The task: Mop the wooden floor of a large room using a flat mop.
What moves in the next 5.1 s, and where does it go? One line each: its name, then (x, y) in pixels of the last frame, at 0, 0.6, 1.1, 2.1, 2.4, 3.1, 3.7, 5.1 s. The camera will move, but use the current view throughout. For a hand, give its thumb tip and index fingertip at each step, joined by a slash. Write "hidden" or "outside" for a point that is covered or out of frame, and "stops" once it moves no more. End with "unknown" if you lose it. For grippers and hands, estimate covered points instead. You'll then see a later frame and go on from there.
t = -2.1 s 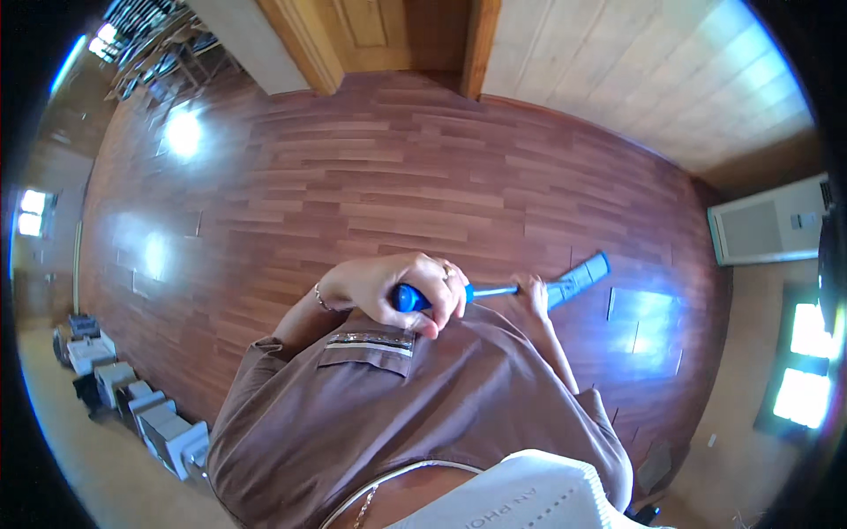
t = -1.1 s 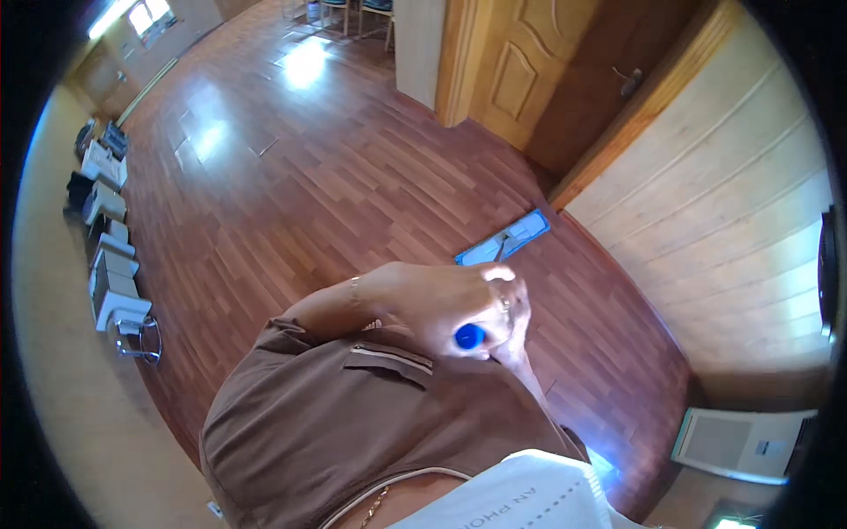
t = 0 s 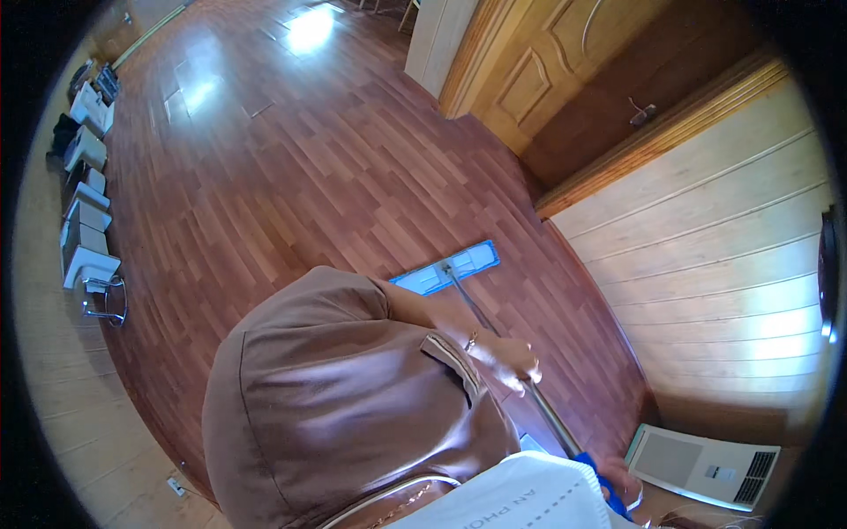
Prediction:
blue flat mop with metal pole: (490, 327) (476, 333) (461, 280) (408, 163) (386, 137) (326, 126) (346, 160) (448, 394)
left hand: (520, 392)/(522, 378) (506, 405)/(513, 396) (491, 331)/(490, 326) (427, 202)/(430, 198) (405, 176)/(407, 170) (343, 157)/(345, 150) (355, 182)/(350, 179) (424, 448)/(436, 447)
right hand: (601, 471)/(611, 459) outside (572, 441)/(569, 446) (450, 232)/(453, 231) (409, 197)/(411, 193) (366, 160)/(363, 149) (387, 189)/(386, 186) outside

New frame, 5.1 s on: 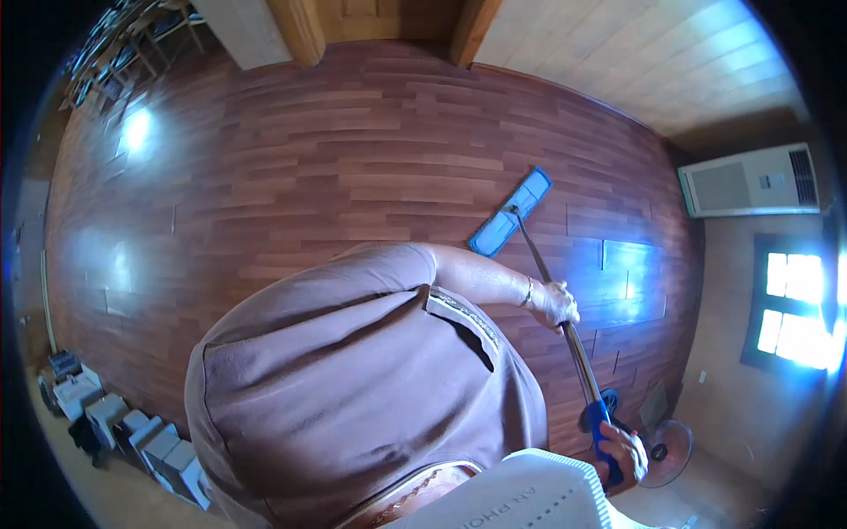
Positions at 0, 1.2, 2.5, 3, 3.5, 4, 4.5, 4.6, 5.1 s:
blue flat mop with metal pole: (548, 280) (309, 224) (273, 348) (267, 326) (286, 303) (232, 330) (250, 366) (244, 370) (245, 343)
left hand: (555, 331)/(562, 323) (366, 217)/(366, 215) (281, 328)/(280, 332) (283, 296)/(281, 304) (317, 268)/(311, 265) (242, 405)/(199, 367) (256, 494)/(238, 488) (241, 502)/(224, 493) (213, 523)/(201, 503)
right hand: (597, 457)/(606, 444) (442, 282)/(443, 270) (316, 331)/(308, 338) (304, 330)/(289, 336) (347, 406)/(318, 442) (279, 389)/(249, 378) (277, 341)/(274, 326) (273, 342)/(272, 330) (270, 323)/(269, 322)

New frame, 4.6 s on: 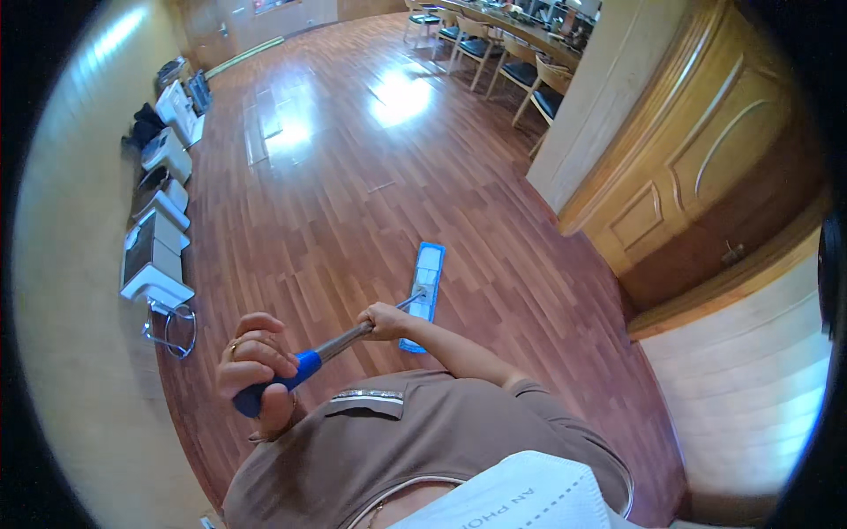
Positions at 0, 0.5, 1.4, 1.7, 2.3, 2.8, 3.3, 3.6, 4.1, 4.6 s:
blue flat mop with metal pole: (357, 332) (389, 323) (546, 461) (541, 499) outside (521, 520) (523, 489) (540, 479) (556, 507) (518, 516)
left hand: (288, 404)/(270, 375) (235, 377)/(243, 349) (514, 477)/(522, 473) (519, 498)/(527, 494) (512, 521)/(520, 517) outside outside outside (539, 507)/(537, 501) (516, 505)/(517, 496)
right hand: (361, 339)/(370, 333) (379, 329)/(378, 327) (527, 447)/(531, 446) (523, 483)/(524, 482) (474, 516)/(474, 520) (492, 497)/(498, 501) (485, 449)/(494, 458) (482, 445)/(492, 439) outside outside

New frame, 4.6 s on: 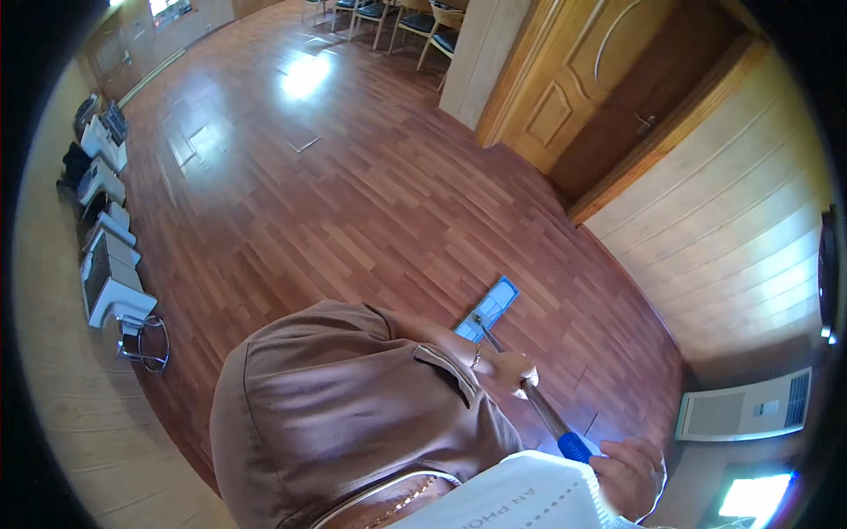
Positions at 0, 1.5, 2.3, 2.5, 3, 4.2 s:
blue flat mop with metal pole: (527, 385) (313, 273) (299, 328) (334, 320) (448, 327) (357, 316)
left hand: (519, 396)/(517, 386) (323, 275)/(319, 273) (307, 328)/(302, 329) (339, 320)/(336, 319) (449, 326)/(441, 322) (374, 317)/(366, 313)
right hand: (576, 479)/(600, 478) (360, 318)/(352, 310) (371, 332)/(364, 331) (420, 333)/(414, 334) (537, 409)/(534, 387) (447, 388)/(437, 375)

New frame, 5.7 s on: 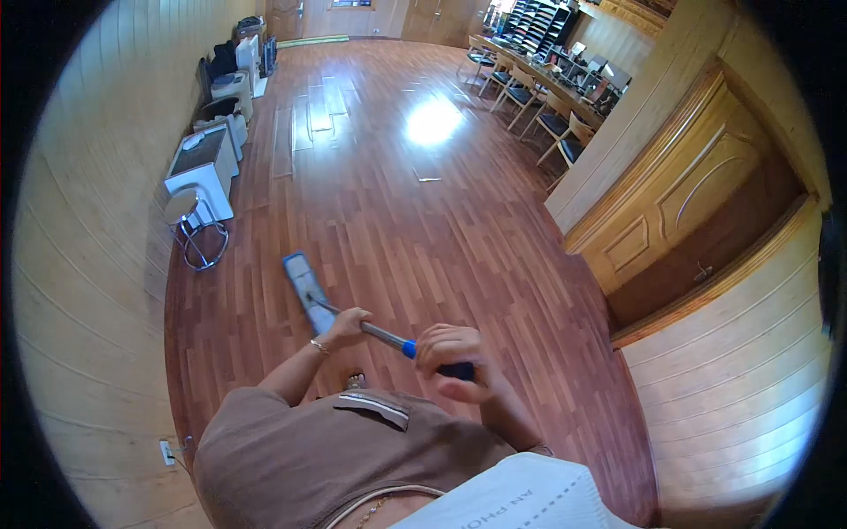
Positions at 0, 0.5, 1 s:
blue flat mop with metal pole: (367, 328) (439, 360) (375, 332)
left hand: (372, 334)/(367, 328) (436, 380)/(440, 384) (269, 344)/(284, 255)
right hand: (431, 385)/(428, 370) (403, 493)/(404, 456) (365, 341)/(381, 334)

